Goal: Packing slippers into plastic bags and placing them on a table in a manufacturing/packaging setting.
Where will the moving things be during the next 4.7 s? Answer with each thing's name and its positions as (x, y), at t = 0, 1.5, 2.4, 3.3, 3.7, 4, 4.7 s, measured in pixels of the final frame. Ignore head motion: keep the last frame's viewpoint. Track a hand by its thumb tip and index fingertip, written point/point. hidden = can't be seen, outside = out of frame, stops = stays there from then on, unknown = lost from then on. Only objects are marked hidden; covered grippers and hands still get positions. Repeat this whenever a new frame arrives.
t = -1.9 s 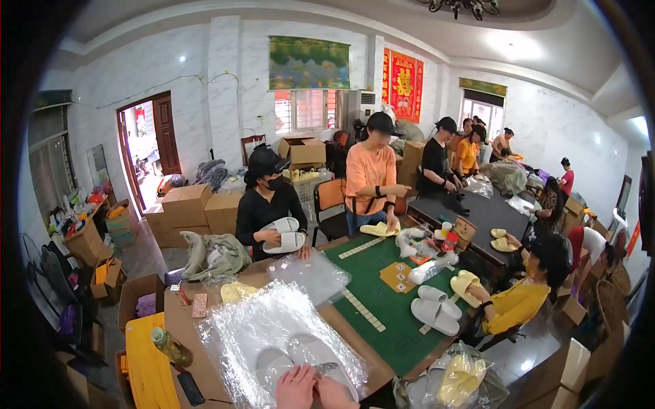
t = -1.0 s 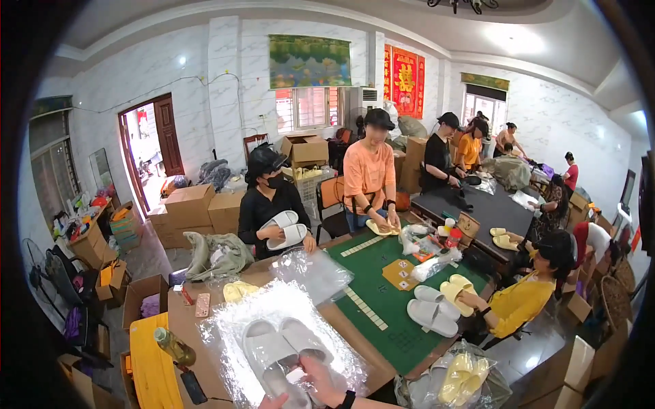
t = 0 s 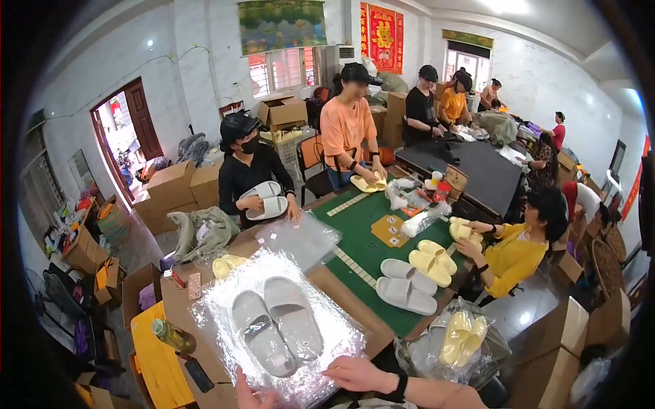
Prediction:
left hand: (270, 390)/(246, 373) (275, 396)/(276, 388) (262, 368)/(263, 377) (293, 378)/(279, 360) stops
right hand: (332, 377)/(321, 370) (337, 332)/(332, 334) (333, 325)/(335, 320) (311, 356)/(303, 339) (317, 347)/(315, 324) (295, 372)/(287, 351) (289, 383)/(280, 359)

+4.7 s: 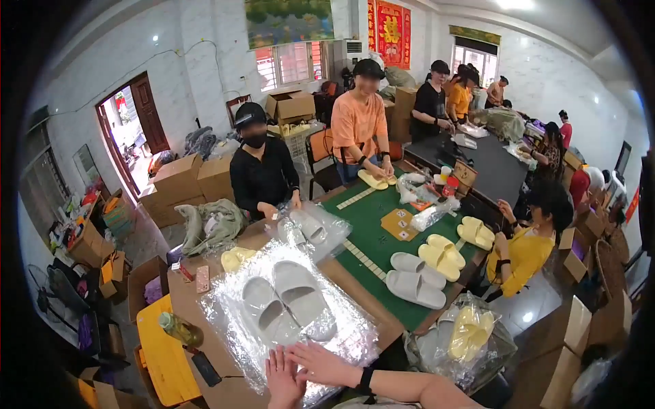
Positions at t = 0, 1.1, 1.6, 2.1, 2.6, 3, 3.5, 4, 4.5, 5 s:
pair of gray slippers: (289, 305) (289, 305) (289, 305) (289, 305) (289, 305) (289, 305) (289, 305) (285, 305) (284, 300) (340, 293)
clear plastic bag: (290, 308) (290, 307) (288, 308) (286, 307) (287, 308) (287, 310) (291, 309) (285, 306) (284, 301) (342, 295)
right hand: (301, 376)/(292, 351) (306, 370)/(298, 347) (323, 343)/(320, 322) (319, 333)/(319, 314) (320, 347)/(315, 328) (333, 326)/(332, 309) (384, 254)/(399, 237) (272, 315)/(289, 305) (282, 304)/(289, 300) (338, 291)/(345, 292)

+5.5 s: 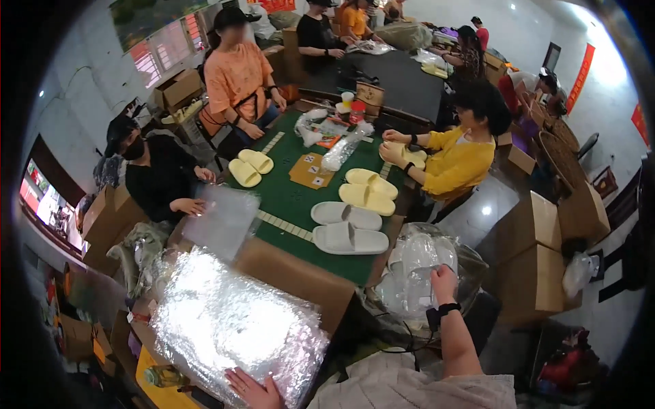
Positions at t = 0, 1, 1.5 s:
pair of gray slippers: (419, 269) (428, 280) (426, 294)
clear plastic bag: (419, 271) (429, 285) (426, 297)
right hand: (429, 271)/(434, 274) (432, 290)/(445, 288) (444, 286)/(453, 278)

